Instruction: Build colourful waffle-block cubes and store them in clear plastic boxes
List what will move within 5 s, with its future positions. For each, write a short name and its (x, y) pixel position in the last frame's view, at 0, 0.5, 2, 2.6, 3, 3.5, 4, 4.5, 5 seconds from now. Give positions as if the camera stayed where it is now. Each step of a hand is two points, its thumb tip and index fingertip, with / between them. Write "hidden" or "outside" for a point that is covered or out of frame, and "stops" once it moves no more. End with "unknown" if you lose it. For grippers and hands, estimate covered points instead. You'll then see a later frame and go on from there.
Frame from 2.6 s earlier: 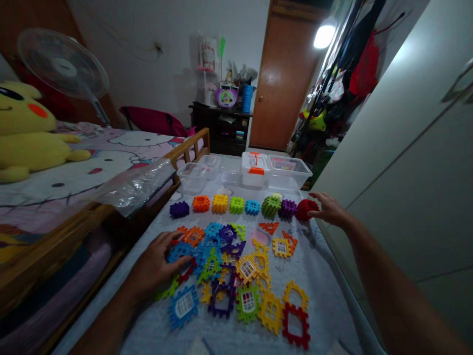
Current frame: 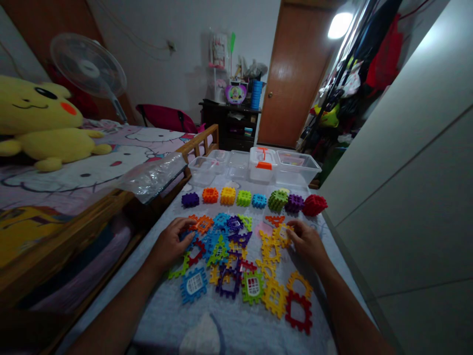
yellow waffle block with white window: (282, 236) (279, 236) (247, 204) (228, 193) stops
orange square waffle block: (193, 222) (193, 222) (193, 222) (193, 222) (193, 222) (190, 222) (181, 214) hidden hidden
left hand: (196, 232)/(197, 225) (196, 233)/(197, 225) (192, 232)/(195, 226) (188, 229)/(192, 224) (189, 230)/(193, 225) (188, 224)/(188, 223) (180, 217)/(184, 216) (200, 234)/(209, 222) (203, 217)/(213, 210)
right hand: (287, 229)/(286, 227) (283, 239)/(281, 232) (245, 213)/(246, 199) (227, 198)/(230, 185) (258, 220)/(256, 211) (286, 234)/(284, 230) stops

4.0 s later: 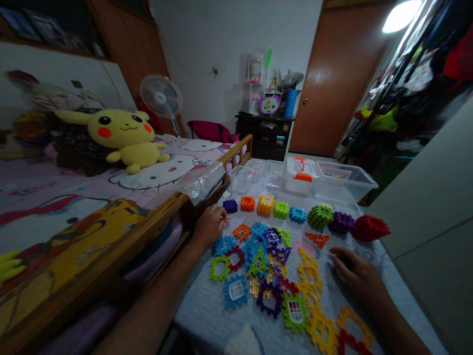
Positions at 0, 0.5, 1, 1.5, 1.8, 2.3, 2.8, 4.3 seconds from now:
orange square waffle block: (242, 232) (243, 232) (244, 223) (245, 224) (239, 216) (226, 226) (228, 227) (250, 201)
left hand: (222, 222)/(226, 221) (240, 241)/(248, 230) (242, 225)/(251, 219) (246, 231)/(251, 217) (240, 223)/(245, 210) (227, 234)/(232, 219) (230, 232)/(234, 216) (248, 209)/(257, 190)

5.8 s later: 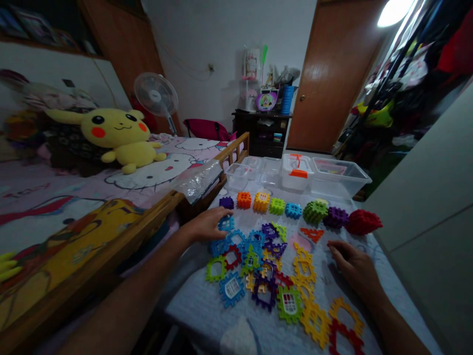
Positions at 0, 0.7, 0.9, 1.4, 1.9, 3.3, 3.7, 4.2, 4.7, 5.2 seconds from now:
light blue square waffle block: (226, 224) (221, 236) (218, 220) (223, 226) (219, 230) (223, 234) (224, 234) (225, 231) (248, 222) (248, 222)
light blue square waffle block: (220, 246) (217, 242) (216, 241) (214, 239) (212, 237) hidden hidden hidden hidden hidden
left hand: (225, 235)/(234, 216) (220, 245)/(228, 230) (219, 227)/(225, 220) (225, 226)/(225, 229) (219, 226)/(223, 222) (224, 245)/(228, 229) (227, 246)/(229, 229) (227, 240)/(231, 224) (250, 229)/(252, 215) (235, 221)/(239, 213)

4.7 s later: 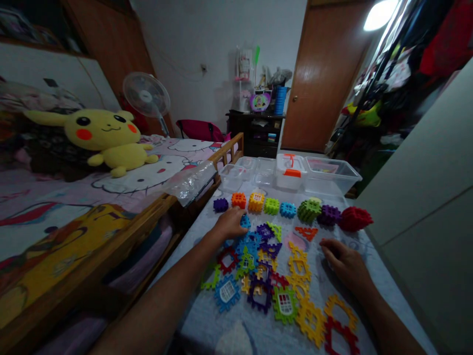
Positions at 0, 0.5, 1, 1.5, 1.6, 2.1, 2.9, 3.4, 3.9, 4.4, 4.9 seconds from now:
light blue square waffle block: (243, 223) (243, 223) (242, 224) (241, 225) (250, 217) (286, 204) stops
light blue waffle frame block: (232, 241) (232, 241) (232, 241) (232, 241) (232, 241) (232, 241) (232, 241) (232, 239) (231, 229) (236, 233) (236, 234)
light blue waffle frame block: (253, 240) (253, 240) (253, 240) (253, 240) (253, 240) (253, 240) (253, 240) (277, 235) (294, 239) stops
left hand: (245, 230)/(247, 215) (230, 223)/(233, 214) (224, 220)/(228, 220) (224, 221)/(229, 221) (225, 221)/(229, 221) (225, 221)/(229, 221) (229, 227)/(231, 224) (229, 240)/(231, 234) (230, 226)/(229, 225) (240, 232)/(237, 230) (233, 239)/(240, 227)
right hand: (324, 248)/(319, 245) (320, 246)/(315, 245) (247, 231)/(242, 217) (244, 233)/(240, 220) (253, 224)/(249, 211) (288, 211)/(287, 204) (262, 252)/(246, 231) (281, 245)/(276, 236) (294, 235)/(291, 229) (291, 245)/(292, 231) (290, 247)/(290, 237)

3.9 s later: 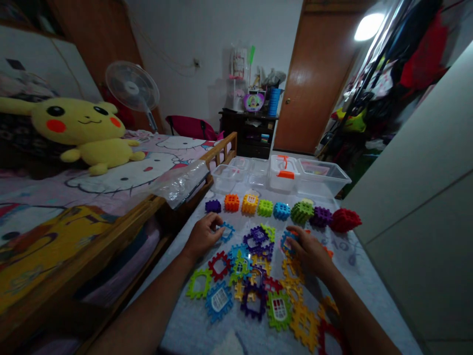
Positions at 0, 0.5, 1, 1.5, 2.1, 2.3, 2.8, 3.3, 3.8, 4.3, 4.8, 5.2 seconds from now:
light blue waffle frame block: (225, 232) (230, 236) (230, 237) (233, 233) (231, 233) (234, 232) (281, 208) (282, 209) hidden hidden hidden hidden
light blue waffle frame block: (289, 242) (288, 243) (286, 242) (246, 231) (234, 231) (236, 230) (282, 206) stops
purple waffle block with white window: (258, 235) (258, 235) (258, 235) (258, 235) (258, 235) (258, 235) (258, 235) (258, 235) (258, 235) (259, 235) (280, 224) (292, 239)
left hand: (223, 229)/(222, 228) (234, 236)/(231, 234) (226, 242)/(234, 229) (228, 230)/(231, 218) (219, 224)/(224, 217) (219, 224)/(224, 217) (220, 224)/(225, 218) (221, 225)/(224, 219) (222, 227)/(225, 223) stops
right hand: (289, 238)/(286, 231) (285, 248)/(286, 233) (284, 250)/(284, 239) (247, 240)/(244, 223) (232, 243)/(233, 228) (236, 239)/(236, 223) (285, 211)/(282, 202) (288, 213)/(285, 198) (299, 257)/(293, 248) (268, 241)/(253, 229) (278, 235)/(272, 215) (294, 240)/(291, 228)

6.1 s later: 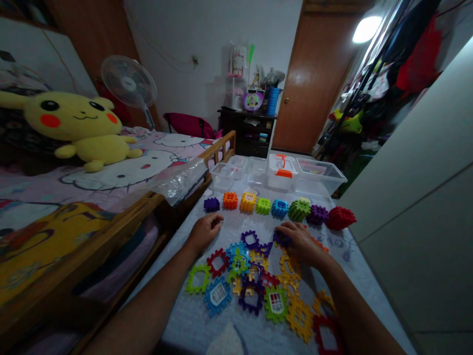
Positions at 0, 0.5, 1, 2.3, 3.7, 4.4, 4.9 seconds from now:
purple waffle block with white window: (282, 237) (268, 228) (263, 226) (262, 226) (250, 224) (244, 227) (245, 227)
purple waffle frame block: (250, 239) (250, 239) (250, 239) (262, 229) (250, 227) (244, 230) (245, 230)
left hand: (220, 225)/(223, 222) (220, 225)/(224, 222) (219, 225)/(223, 222) (219, 226)/(224, 223) (220, 226)/(224, 223) (238, 238)/(243, 221) (242, 236)/(247, 222)
right hand: (286, 245)/(274, 230) (272, 237)/(268, 223) (270, 233)/(268, 225) (263, 234)/(260, 230) (251, 233)/(246, 216) (305, 244)/(299, 235) (319, 245)/(315, 241)

